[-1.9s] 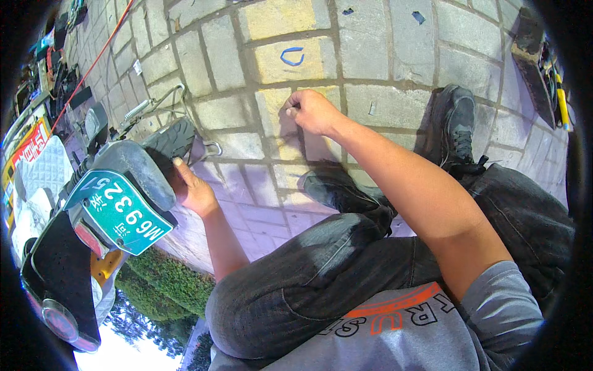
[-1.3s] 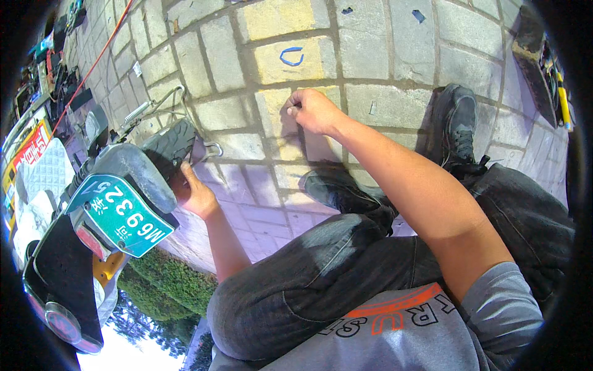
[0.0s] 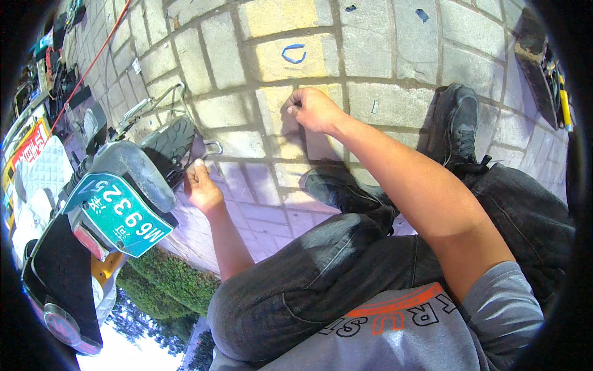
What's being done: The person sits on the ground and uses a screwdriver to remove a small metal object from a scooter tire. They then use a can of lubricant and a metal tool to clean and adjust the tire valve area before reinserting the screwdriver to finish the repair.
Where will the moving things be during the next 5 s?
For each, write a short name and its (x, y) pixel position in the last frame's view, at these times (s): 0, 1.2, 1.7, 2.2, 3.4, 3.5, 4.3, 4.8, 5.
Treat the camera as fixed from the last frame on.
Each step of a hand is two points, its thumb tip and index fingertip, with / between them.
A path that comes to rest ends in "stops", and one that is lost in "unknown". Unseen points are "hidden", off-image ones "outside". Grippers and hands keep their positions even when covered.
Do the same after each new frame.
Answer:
left hand: (198, 162)/(202, 165) (174, 162)/(176, 163) (176, 161)/(173, 162) (176, 159)/(175, 163) (177, 164)/(173, 166) (177, 164)/(173, 166) (178, 158)/(166, 165) stops

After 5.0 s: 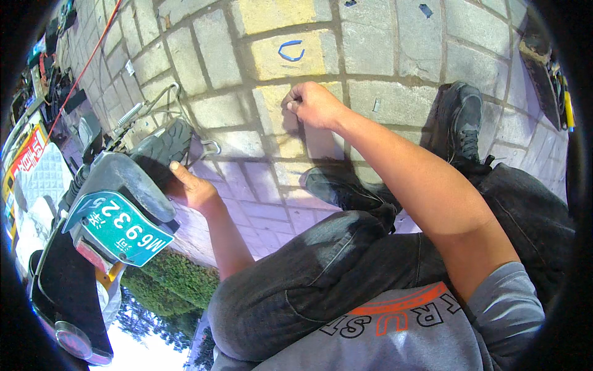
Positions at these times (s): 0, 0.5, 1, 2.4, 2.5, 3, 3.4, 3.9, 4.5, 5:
small dark valve cap: (296, 99) (297, 108) (269, 117) (263, 120) (264, 120) stops
black scooter rear tire: (163, 149) (156, 161) (151, 172) (151, 170) (152, 168) (155, 163) stops
left hand: (174, 163)/(163, 165) (173, 167)/(172, 170) (179, 184)/(166, 183) (163, 185)/(167, 185) (165, 181)/(165, 181) (171, 169)/(167, 176) (182, 161)/(161, 166) (181, 160)/(154, 165) unknown
right hand: (290, 107)/(289, 106) (296, 113)/(297, 110) (272, 119)/(271, 119) (266, 124)/(266, 123) stops

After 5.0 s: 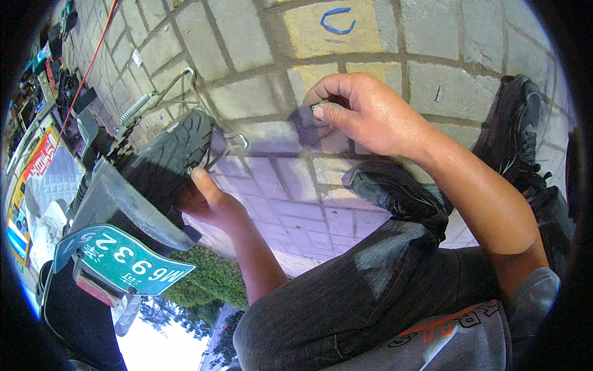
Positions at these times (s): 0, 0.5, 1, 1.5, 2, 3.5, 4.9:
small dark valve cap: (314, 108) (314, 107) (316, 105) (315, 104) (314, 106) (319, 99) outside
left hand: (197, 170)/(173, 173) (187, 177)/(177, 178) (195, 182)/(186, 180) (188, 188)/(194, 167) (186, 185)/(194, 170) (207, 189)/(192, 174) (334, 189)/(317, 194)

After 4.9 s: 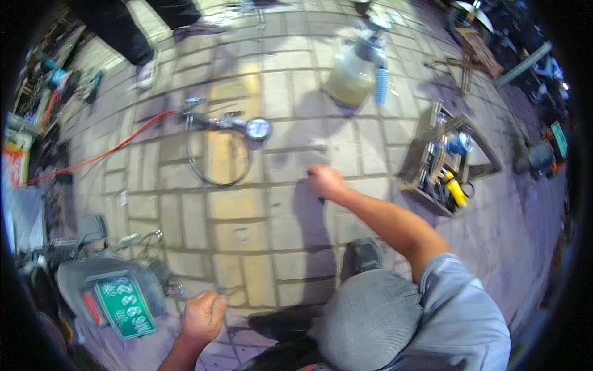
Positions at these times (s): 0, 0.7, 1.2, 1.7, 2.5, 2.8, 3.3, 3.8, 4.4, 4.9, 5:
wooden toolbox with handle: (445, 160) (445, 160) (442, 157) (405, 158) (376, 132) stops
blue can with silver top: (459, 143) (459, 143) (459, 143) (459, 143) (459, 143) (372, 81) (323, 193) (315, 195) stops
worn metal tin lid: hidden hidden hidden hidden (381, 125) (381, 125) (381, 125) (371, 105) (366, 96) (333, 120) (337, 124)
left hand: (226, 299)/(221, 303) (304, 219)/(307, 213) (300, 208)/(305, 211) (294, 210)/(299, 206) (275, 218)/(281, 215) (282, 217)/(290, 216) (301, 217)/(307, 217) (297, 221)/(302, 220) (290, 222)/(295, 222) stops
right hand: (316, 179)/(313, 176) (419, 179)/(416, 168) (476, 153)/(481, 146) (436, 142)/(438, 134) (391, 132)/(396, 118) (370, 98)/(381, 88) (325, 209)/(325, 178) (389, 107)/(385, 108) (376, 109)/(374, 108) (357, 143)/(353, 131) (376, 118)/(373, 110)

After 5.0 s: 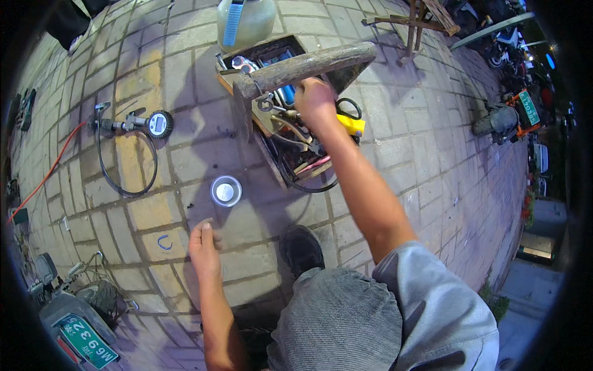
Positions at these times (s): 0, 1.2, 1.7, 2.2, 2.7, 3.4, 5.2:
blue and black screwdriver: hidden (226, 261) (134, 337) (126, 337) (123, 335) (123, 334) (132, 332)
left hand: (207, 225)/(212, 222) (110, 313)/(116, 310) (105, 320)/(111, 310) (112, 325)/(110, 314) (112, 323)/(111, 315) (112, 323)/(114, 317) (108, 316)/(110, 318)
right hand: (299, 90)/(295, 80) (220, 285)/(219, 273) (136, 341)/(139, 340) (127, 342)/(129, 340) (126, 341)/(125, 342) (126, 341)/(125, 340) (134, 340)/(136, 335)

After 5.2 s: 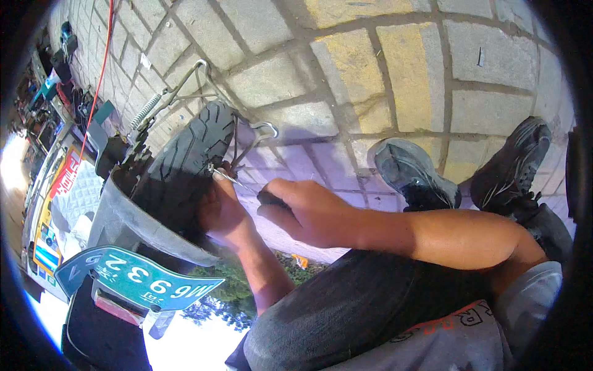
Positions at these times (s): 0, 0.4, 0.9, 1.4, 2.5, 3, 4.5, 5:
blue and black screwdriver: (262, 196) (266, 157) (265, 159) (266, 167) (275, 178) (269, 166) hidden hidden
black scooter rear tire: (183, 167) (184, 169) (184, 169) (182, 170) (183, 167) (190, 156) hidden hidden
left hand: (215, 174)/(220, 173) (213, 169)/(221, 171) (209, 172)/(217, 171) (202, 172)/(219, 170) (210, 174)/(215, 176) (222, 167)/(219, 174) unknown
right hand: (266, 214)/(270, 200) (285, 170)/(285, 149) (285, 174)/(287, 153) (278, 182)/(288, 165) (262, 179)/(284, 195) (291, 178)/(298, 164) unknown

